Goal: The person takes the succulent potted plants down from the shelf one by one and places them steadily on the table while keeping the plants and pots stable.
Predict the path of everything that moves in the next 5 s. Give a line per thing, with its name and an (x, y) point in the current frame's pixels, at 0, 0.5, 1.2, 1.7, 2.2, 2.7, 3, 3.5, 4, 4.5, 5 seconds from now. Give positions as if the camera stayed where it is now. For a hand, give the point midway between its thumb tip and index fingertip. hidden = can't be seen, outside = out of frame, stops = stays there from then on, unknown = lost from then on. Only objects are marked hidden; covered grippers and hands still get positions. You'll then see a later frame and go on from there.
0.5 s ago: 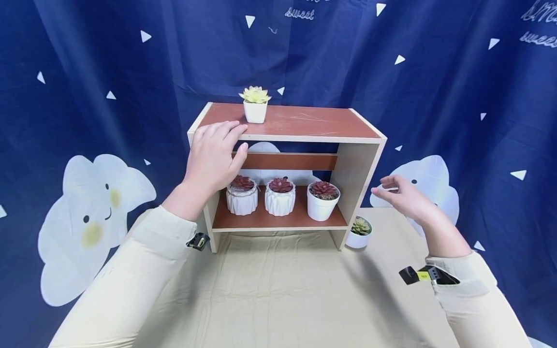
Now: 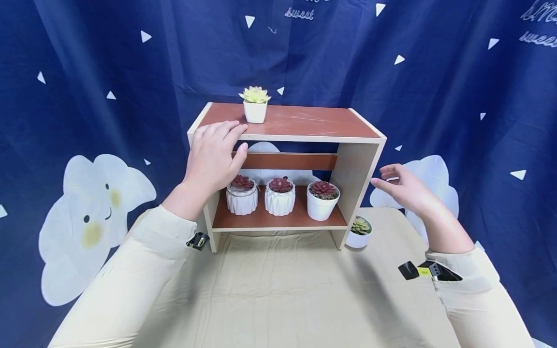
right hand: (377, 175) (379, 165) (381, 153) (383, 144) (381, 139) (369, 138) (361, 139) (347, 139) (338, 140) (333, 140) (333, 142)

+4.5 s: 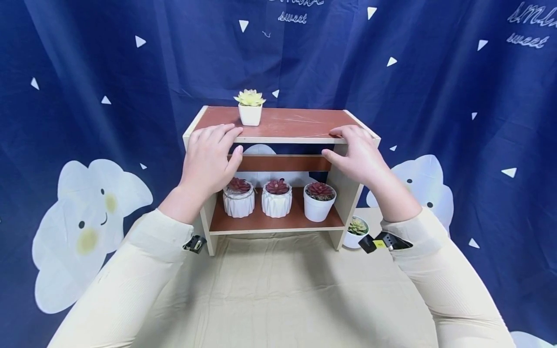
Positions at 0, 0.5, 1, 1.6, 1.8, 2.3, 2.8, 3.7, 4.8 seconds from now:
left hand: (238, 137) (238, 137) (238, 137) (239, 139) (239, 138) (240, 137) (241, 136) (243, 126) (247, 113)

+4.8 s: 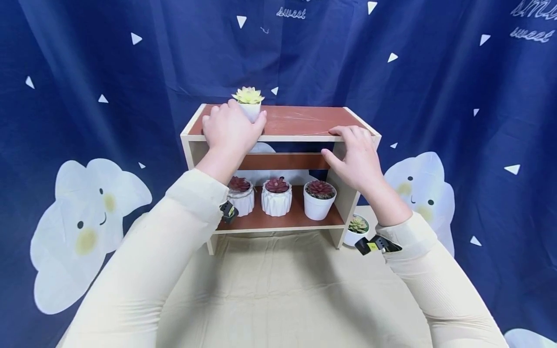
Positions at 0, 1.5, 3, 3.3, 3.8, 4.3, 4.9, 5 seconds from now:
light green succulent in square white pot: (249, 104) (246, 106) (233, 112) (231, 112) (224, 116) (212, 126) (198, 137) (198, 139)
left hand: (245, 111) (239, 107) (230, 116) (227, 117) (220, 119) (208, 132) (194, 144) (194, 146)

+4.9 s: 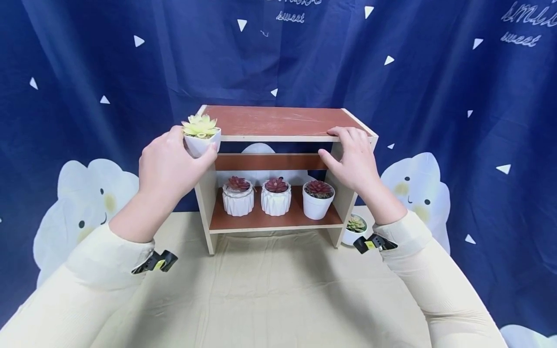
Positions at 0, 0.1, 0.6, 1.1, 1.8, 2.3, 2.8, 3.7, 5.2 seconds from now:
light green succulent in square white pot: (201, 136) (201, 138) (196, 147) (189, 159) (181, 171) (177, 179) (173, 188) (172, 202) (179, 221)
left hand: (196, 143) (196, 145) (192, 155) (185, 166) (176, 177) (172, 185) (168, 194) (168, 209) (176, 224)

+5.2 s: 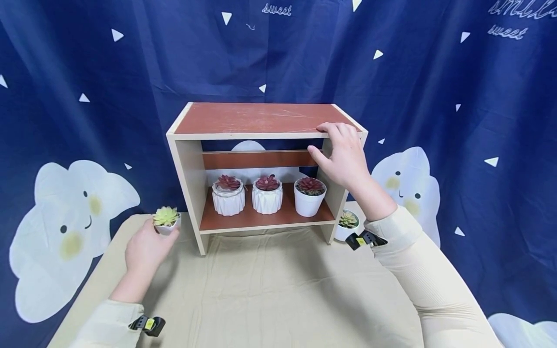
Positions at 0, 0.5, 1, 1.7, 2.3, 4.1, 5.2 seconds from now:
light green succulent in square white pot: (167, 222) (168, 228) (172, 231) (173, 239) (174, 241) (179, 242) (179, 244)
left hand: (164, 226) (165, 233) (168, 237) (170, 245) (169, 247) (174, 247) (175, 250)

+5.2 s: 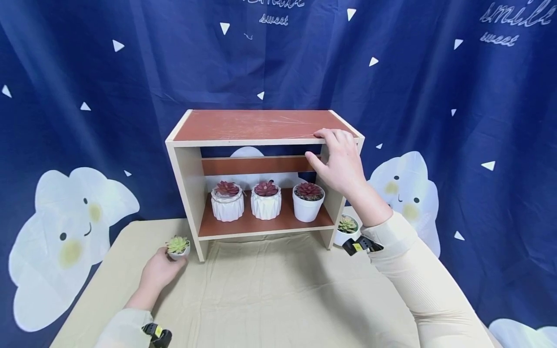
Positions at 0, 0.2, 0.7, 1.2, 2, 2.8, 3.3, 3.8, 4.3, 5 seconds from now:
left hand: (174, 255) (172, 255) (168, 253) (165, 250) (166, 242) (171, 223) (170, 211) (171, 195) (167, 183) (163, 167)

